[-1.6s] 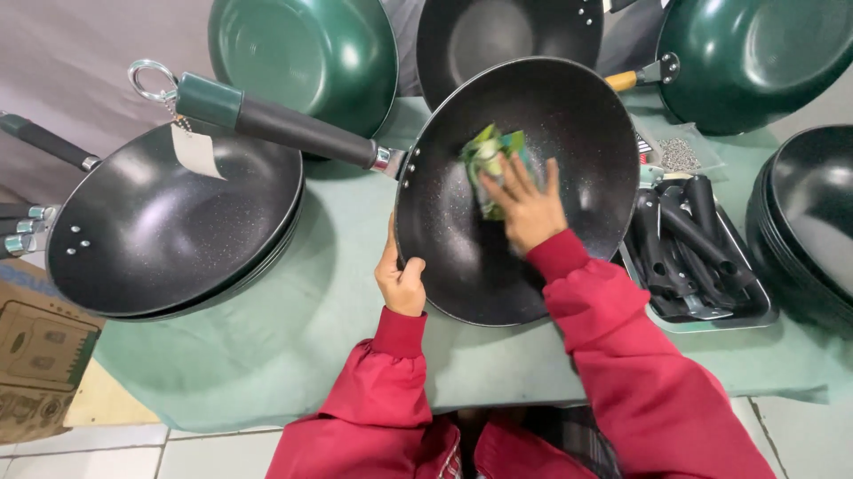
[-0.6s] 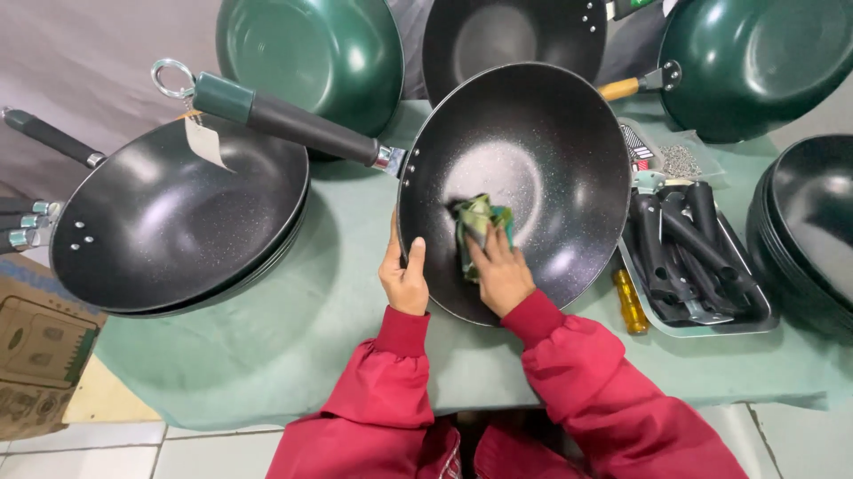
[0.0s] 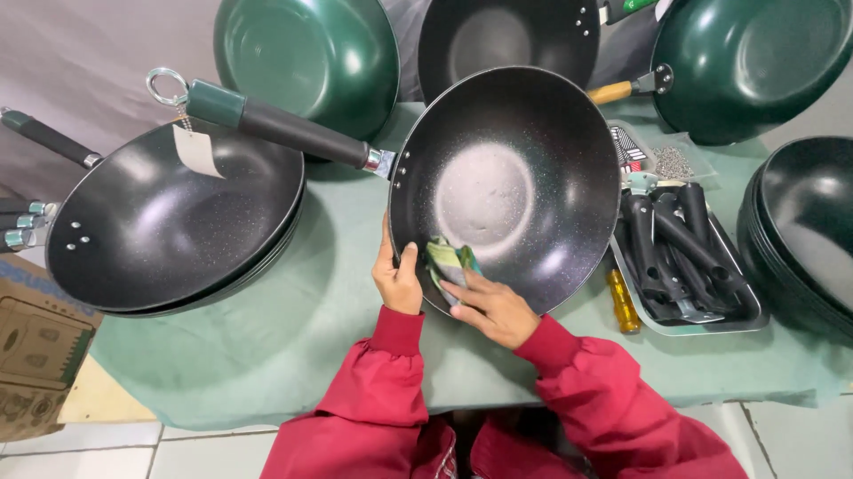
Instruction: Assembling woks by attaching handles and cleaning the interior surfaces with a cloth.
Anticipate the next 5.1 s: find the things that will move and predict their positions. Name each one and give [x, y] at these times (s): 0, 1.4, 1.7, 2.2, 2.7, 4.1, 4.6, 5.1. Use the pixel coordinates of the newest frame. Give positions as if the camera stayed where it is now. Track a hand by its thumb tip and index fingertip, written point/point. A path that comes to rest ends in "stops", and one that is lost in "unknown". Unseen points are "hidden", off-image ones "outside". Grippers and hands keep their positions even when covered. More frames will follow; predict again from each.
black speckled wok with grey and green handle: [504, 194] [486, 193] [488, 193] [459, 171] [232, 143] [176, 199] [170, 203] [160, 206]
green patterned cloth: [450, 266] [594, 269] [563, 314] stops
left hand: [407, 247]/[387, 217] [395, 248]/[371, 214] [397, 251]/[373, 217] [350, 252]/[314, 211] [109, 246]/[29, 199] [58, 275]/[50, 285] [52, 286]/[53, 298] [85, 272]/[24, 251]
right hand: [453, 310]/[442, 286] [568, 284]/[597, 257] [570, 283]/[610, 257] [567, 269]/[591, 238] [388, 196]/[380, 175] [283, 245]/[267, 212] [280, 272]/[267, 232] [490, 261]/[486, 237]

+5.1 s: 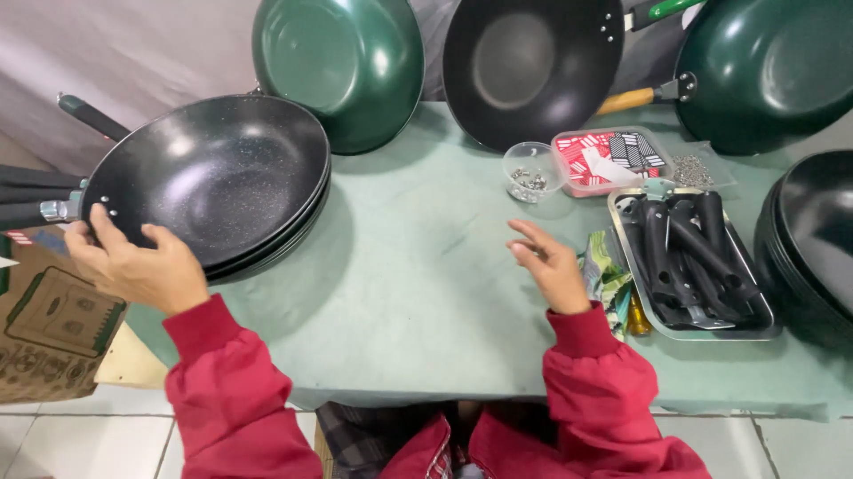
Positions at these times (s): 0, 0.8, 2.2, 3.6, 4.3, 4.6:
handleless wok, black inside and green outside: [822, 233] [822, 233] [822, 233] outside [766, 205] [666, 233]
left hand: [146, 234]/[98, 209] [582, 323]/[595, 308] [711, 312]/[732, 313] [848, 234]/[817, 232] [590, 265]/[584, 246] [518, 290]/[519, 275]
right hand: [515, 248]/[512, 225] [597, 312]/[595, 288] [828, 308]/[843, 291] outside/[852, 270] [636, 309]/[635, 294] [724, 315]/[711, 302]

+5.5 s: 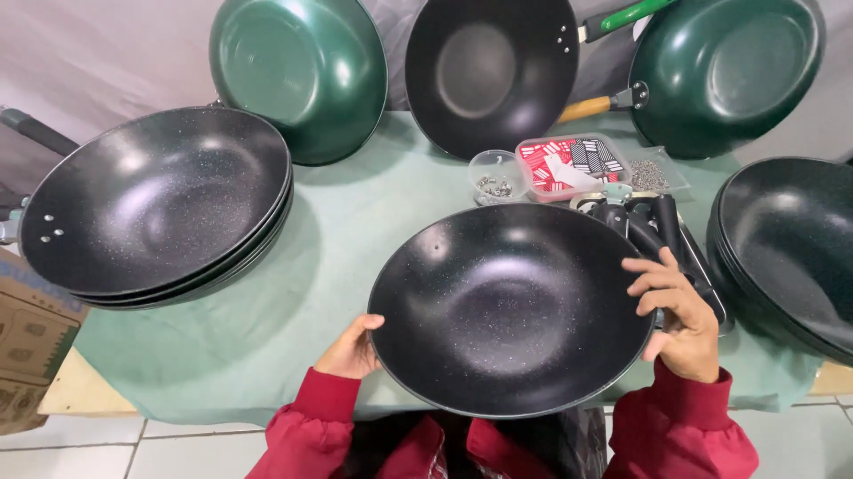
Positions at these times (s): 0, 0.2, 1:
handleless wok, black inside and green outside: [512, 309] [505, 298] [515, 222]
left hand: [383, 319]/[398, 325] [358, 279]/[385, 293] [362, 252]/[394, 238]
right hand: [647, 360]/[642, 317] [636, 359]/[634, 337] [677, 166]/[658, 173]

